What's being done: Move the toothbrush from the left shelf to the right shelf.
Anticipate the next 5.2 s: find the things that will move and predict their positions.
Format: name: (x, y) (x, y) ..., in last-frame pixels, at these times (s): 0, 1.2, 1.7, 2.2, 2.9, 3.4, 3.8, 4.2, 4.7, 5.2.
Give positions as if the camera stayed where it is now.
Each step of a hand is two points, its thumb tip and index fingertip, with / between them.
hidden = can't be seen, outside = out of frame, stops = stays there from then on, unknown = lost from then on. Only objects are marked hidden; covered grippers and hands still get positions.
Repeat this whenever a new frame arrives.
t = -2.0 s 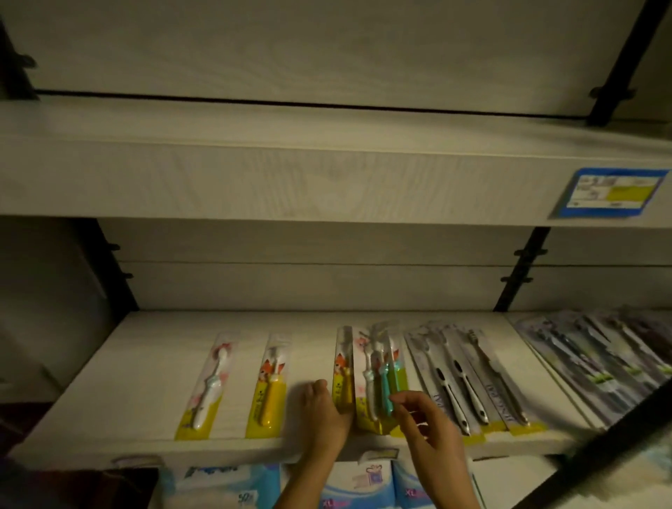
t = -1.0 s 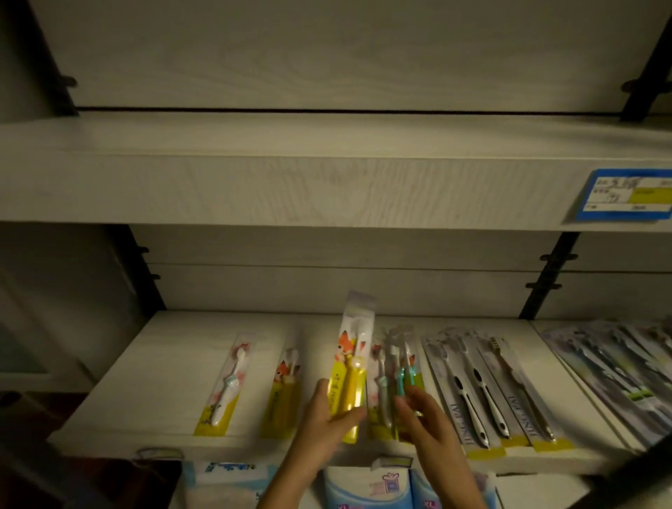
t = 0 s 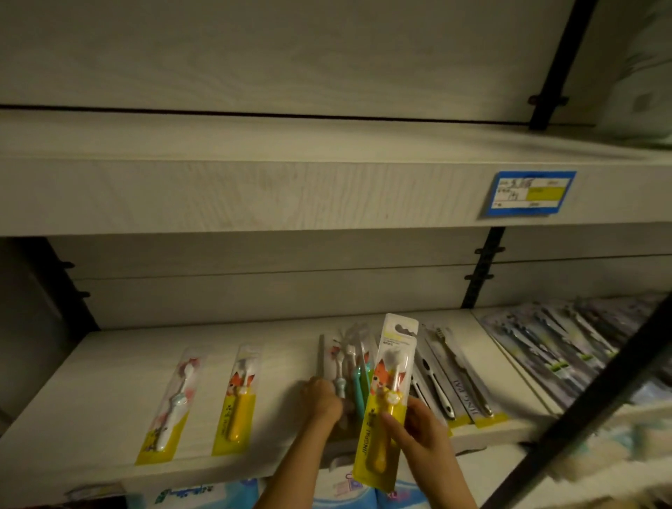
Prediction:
yellow fox toothbrush pack: (386, 401) (210, 392) (210, 402) stops
white and pink children's toothbrush pack: (336, 378) (74, 418) (70, 412) (128, 393) (144, 403) stops
teal fox toothbrush pack: (356, 378) (356, 378) (356, 378) (356, 378) (356, 378) (356, 378) (356, 378) (347, 383) (390, 370) (432, 395)
teal fox toothbrush pack: (369, 365) (369, 365) (369, 365) (369, 365) (369, 365) (369, 365) (369, 365) (369, 365) (369, 365) (349, 374)
left hand: (345, 405)/(321, 385) (81, 450)/(66, 438) (70, 453)/(71, 432) (2, 443)/(5, 424) (54, 446)/(53, 434) (267, 438)/(264, 431) (370, 396)/(337, 390) (363, 407)/(336, 390) (401, 411)/(367, 379) (356, 398)/(331, 377)
right hand: (379, 419)/(383, 401) (190, 399)/(219, 380) (56, 450)/(64, 436) (138, 410)/(142, 401) (137, 420)/(147, 398) (339, 410)/(331, 399) (403, 408)/(398, 401) (408, 400)/(401, 394) (398, 390)/(402, 376) (426, 406)/(423, 387)

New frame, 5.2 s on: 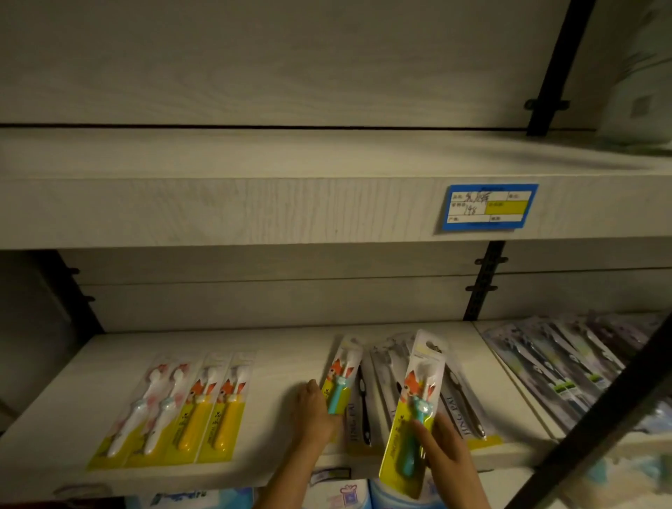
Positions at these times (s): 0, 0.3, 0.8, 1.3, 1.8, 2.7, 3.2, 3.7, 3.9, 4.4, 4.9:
teal fox toothbrush pack: (414, 414) (396, 414) (256, 425) (97, 420) (112, 406) (106, 407) stops
teal fox toothbrush pack: (339, 386) (318, 376) (33, 435) outside (2, 403) (35, 392) (73, 412) stops
left hand: (343, 412)/(320, 388) (327, 410)/(317, 396) (53, 467)/(48, 452) outside (1, 436)/(6, 419) outside outside outside outside (40, 459)/(40, 428) (46, 457)/(67, 407)
right hand: (408, 424)/(408, 404) (389, 422)/(394, 395) (251, 440)/(266, 411) (83, 428)/(111, 409) (116, 408)/(133, 400) (20, 411)/(26, 406) (71, 413)/(87, 408) (75, 414)/(92, 402) (73, 421)/(95, 404) (174, 406)/(182, 389) (173, 428)/(217, 380)

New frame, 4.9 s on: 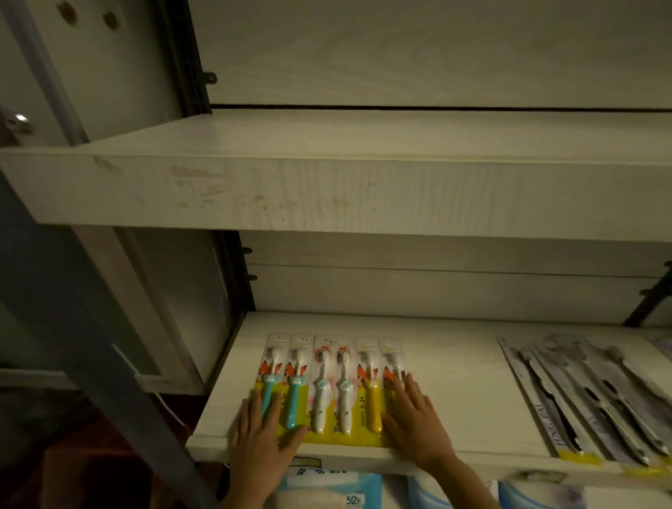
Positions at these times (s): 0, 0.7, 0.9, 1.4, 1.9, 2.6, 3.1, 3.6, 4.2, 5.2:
black Jing Pai toothbrush pack: (548, 399) (548, 399) (548, 399) (547, 395) (579, 386) outside outside (565, 386) (555, 386) (563, 391)
white and black Jing Pai toothbrush pack: (596, 403) (596, 403) (596, 403) (596, 403) (596, 403) (592, 402) (550, 401) (483, 398) (491, 396) (543, 390)
left hand: (300, 429)/(267, 380) (358, 407)/(372, 399) (429, 432)/(452, 418) (582, 439)/(520, 400) (606, 437)/(588, 419) (632, 443)/(568, 400) (583, 449)/(566, 423) (515, 451)/(505, 429) (519, 445)/(506, 420) (550, 445)/(529, 424)
right hand: (382, 412)/(396, 367) (491, 416)/(486, 405) (567, 433)/(565, 423) outside outside outside outside (572, 394)/(573, 381) (567, 399)/(567, 390) (549, 401)/(554, 416)

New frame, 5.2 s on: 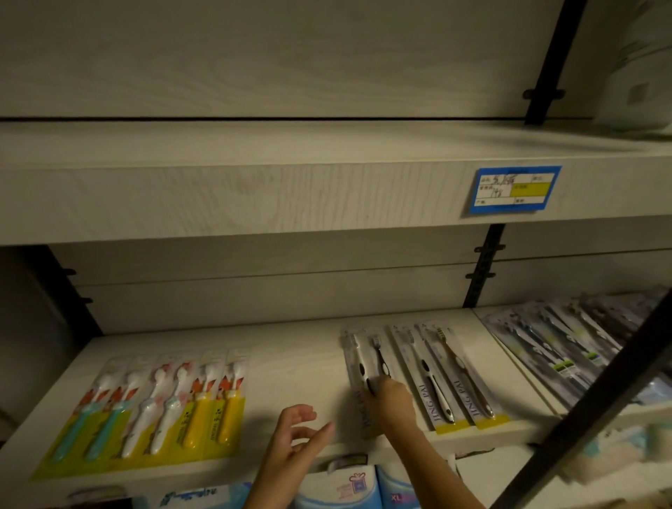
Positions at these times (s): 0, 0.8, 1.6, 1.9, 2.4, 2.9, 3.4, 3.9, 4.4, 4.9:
white and black Jing Pai toothbrush pack: (428, 377) (428, 377) (430, 360) (468, 365) (516, 397) (524, 400) (476, 403) (352, 391) (341, 376) (345, 376)
white and black Jing Pai toothbrush pack: hidden hidden (494, 369) (494, 369) (494, 369) (479, 361) (408, 367) (255, 392) (255, 378) (267, 384)
left hand: (331, 430)/(318, 414) (355, 422)/(358, 418) (447, 393)/(419, 374) (490, 396)/(468, 374) (453, 398)/(426, 375) (447, 391)/(428, 379) (383, 409)/(377, 402) (269, 435)/(256, 415) (269, 426)/(259, 403) (282, 430)/(274, 411)
right hand: (365, 388)/(366, 400) (408, 385)/(406, 382) (505, 400)/(500, 402) (499, 382)/(487, 374) (513, 393)/(508, 385) (521, 400)/(517, 389) (471, 404)/(476, 384) (346, 392)/(354, 380) (342, 375)/(348, 371) (349, 384)/(353, 383)

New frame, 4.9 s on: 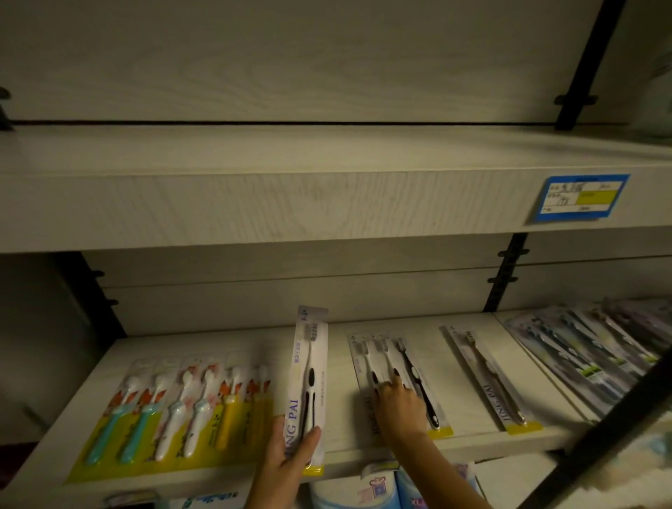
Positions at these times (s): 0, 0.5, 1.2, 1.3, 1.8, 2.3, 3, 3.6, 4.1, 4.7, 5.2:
white and black Jing Pai toothbrush pack: (309, 388) (340, 372) (353, 383) stops
bronze Jing Pai toothbrush pack: (494, 379) (494, 379) (494, 379) (494, 379) (494, 379) (491, 369) (567, 372) (574, 376) (487, 391) (330, 389) (325, 386)
bronze Jing Pai toothbrush pack: hidden hidden hidden hidden hidden hidden (519, 367) (489, 369) (371, 391) (243, 382) (246, 372)
left hand: (320, 434)/(309, 415) (341, 451)/(324, 427) (296, 411)/(298, 405) (298, 414)/(299, 407) (416, 405)/(422, 403) (509, 403)/(481, 389) (572, 402)/(548, 403) (497, 400)/(473, 386) (391, 431)/(381, 421) (257, 428)/(241, 398) (257, 421)/(244, 391)
right hand: (378, 387)/(381, 386) (335, 393)/(349, 369) (363, 391)/(368, 383) (365, 390)/(370, 383) (470, 371)/(470, 367) (548, 375)/(544, 363) (560, 377)/(551, 372) (569, 379)/(568, 374) (491, 404)/(492, 373) (322, 403)/(341, 378) (329, 388)/(336, 389)

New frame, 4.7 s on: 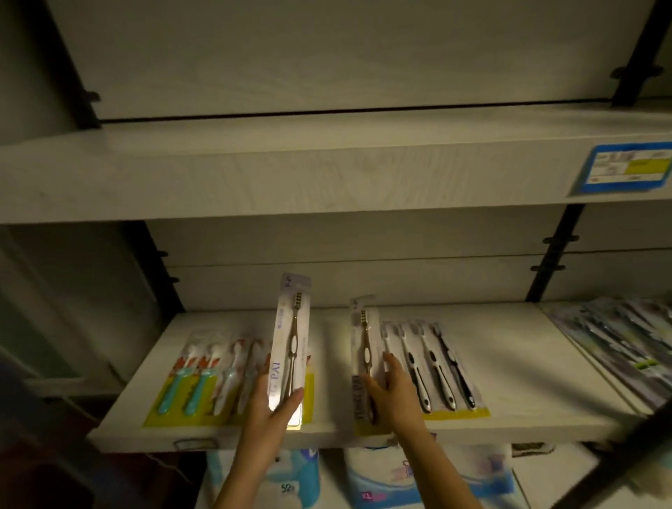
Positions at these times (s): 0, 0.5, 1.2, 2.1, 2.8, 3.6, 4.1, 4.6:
bronze Jing Pai toothbrush pack: (290, 351) (292, 342) (322, 345) (354, 365) (354, 368) (354, 368) (354, 368) hidden
left hand: (302, 391)/(287, 365) (302, 385)/(290, 359) (327, 391)/(320, 364) (310, 380)/(299, 369) (344, 363)/(342, 352) (657, 421)/(655, 405) outside outside
right hand: (361, 375)/(378, 354) (366, 364)/(373, 366) (328, 354)/(337, 340) (350, 367)/(362, 355) (371, 361)/(369, 345) outside outside outside

